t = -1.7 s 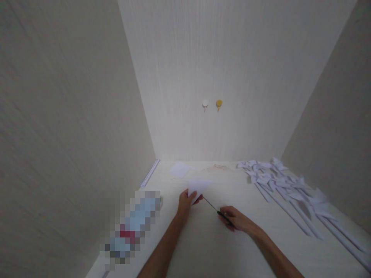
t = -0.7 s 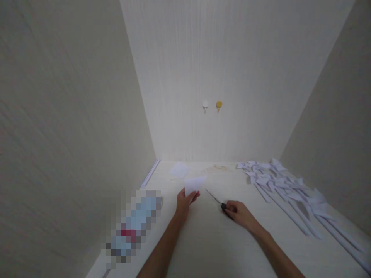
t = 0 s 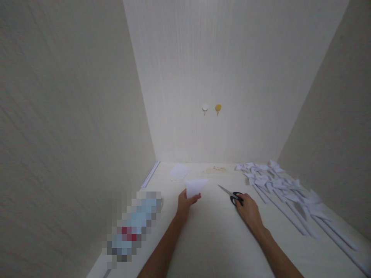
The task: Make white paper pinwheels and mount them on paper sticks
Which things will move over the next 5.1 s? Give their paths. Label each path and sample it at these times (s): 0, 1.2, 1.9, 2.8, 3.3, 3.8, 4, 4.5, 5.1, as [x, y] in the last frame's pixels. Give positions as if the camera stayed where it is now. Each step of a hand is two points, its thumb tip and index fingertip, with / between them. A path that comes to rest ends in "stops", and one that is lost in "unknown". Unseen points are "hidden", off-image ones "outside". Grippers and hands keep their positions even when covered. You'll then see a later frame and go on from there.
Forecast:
white paper square: [195, 187] [211, 193] [216, 201] [210, 201] [206, 198] stops
left hand: [200, 195]/[197, 191] [205, 201]/[209, 193] [210, 207]/[216, 199] [205, 196]/[205, 204] [198, 192]/[200, 195] [197, 191]/[200, 193] [200, 193]/[203, 194] [204, 200]/[203, 197] [205, 200]/[202, 198]
right hand: [237, 200]/[235, 196] [222, 198]/[216, 203] [220, 199]/[219, 203] [217, 202]/[219, 204] [216, 202]/[222, 207] [216, 202]/[222, 207] [216, 202]/[222, 207] [215, 204]/[221, 209] [214, 204]/[221, 210]

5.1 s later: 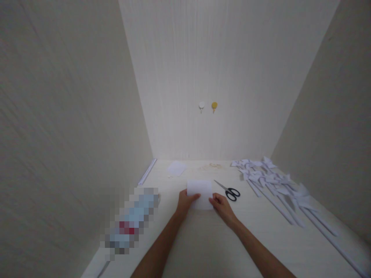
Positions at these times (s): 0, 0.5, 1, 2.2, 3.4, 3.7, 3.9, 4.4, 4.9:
white paper square: [200, 195] [200, 194] [202, 199] [208, 196] [206, 196] [206, 196] [207, 196] [195, 184] [194, 182]
black-handled scissors: [228, 190] [228, 190] [228, 190] [228, 190] [228, 190] [228, 190] [228, 190] [226, 192] [218, 196]
left hand: [200, 195]/[198, 193] [200, 194]/[198, 193] [202, 198]/[200, 195] [201, 193]/[201, 191] [201, 193]/[202, 191] [199, 191]/[201, 191] [202, 194]/[203, 193] [191, 186]/[193, 191] [191, 185]/[192, 189]
right hand: [209, 199]/[216, 204] [209, 199]/[216, 204] [210, 198]/[210, 198] unknown

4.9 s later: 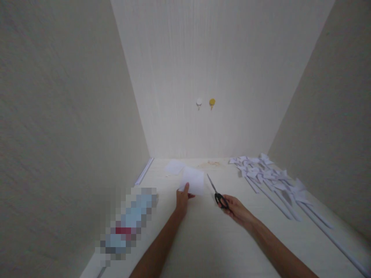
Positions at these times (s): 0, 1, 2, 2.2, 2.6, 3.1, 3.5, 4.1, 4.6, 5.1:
black-handled scissors: [217, 195] [217, 202] [213, 203] [213, 205] [217, 199] [213, 205] stops
right hand: [221, 199]/[219, 202] [216, 203]/[221, 210] [214, 205]/[219, 215] [212, 207]/[217, 215] [218, 200]/[219, 212] [212, 208]/[217, 216] stops

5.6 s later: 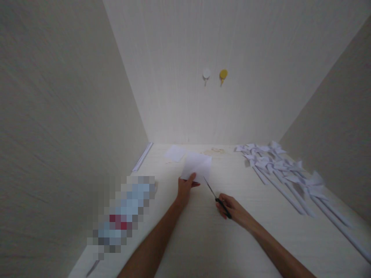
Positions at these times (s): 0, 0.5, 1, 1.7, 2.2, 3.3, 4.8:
white paper square: [197, 168] [197, 168] [197, 168] [198, 168] [200, 170] [203, 172] [204, 173]
left hand: [196, 174]/[196, 172] [195, 174]/[196, 172] [195, 174]/[195, 172] [197, 174]/[198, 174] [200, 176]/[200, 177] [201, 177]/[201, 178] [203, 178]/[202, 180]

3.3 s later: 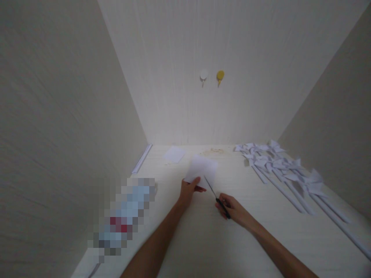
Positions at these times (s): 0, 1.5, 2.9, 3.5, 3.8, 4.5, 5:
white paper square: [202, 172] [204, 174] [196, 169] [212, 184] [211, 181] [211, 177] [198, 171]
black-handled scissors: [217, 198] [217, 198] [225, 189] [238, 182] [234, 185] [232, 185] [227, 188]
left hand: [201, 178]/[201, 179] [202, 179]/[202, 180] [196, 175]/[196, 175] [206, 183]/[205, 187] [203, 179]/[202, 184] [212, 185]/[213, 188] [202, 178]/[207, 187]
right hand: [214, 203]/[222, 208] [214, 204]/[222, 207] [221, 191]/[224, 199] [226, 188]/[234, 190] [222, 192]/[231, 191] [220, 192]/[228, 192] [218, 196]/[228, 196]

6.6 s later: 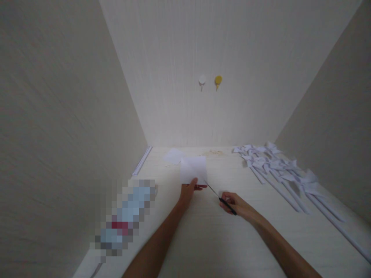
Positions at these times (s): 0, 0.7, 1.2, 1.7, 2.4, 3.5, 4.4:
white paper square: [194, 171] [194, 170] [194, 170] [194, 171] [197, 172] [200, 175] [200, 175]

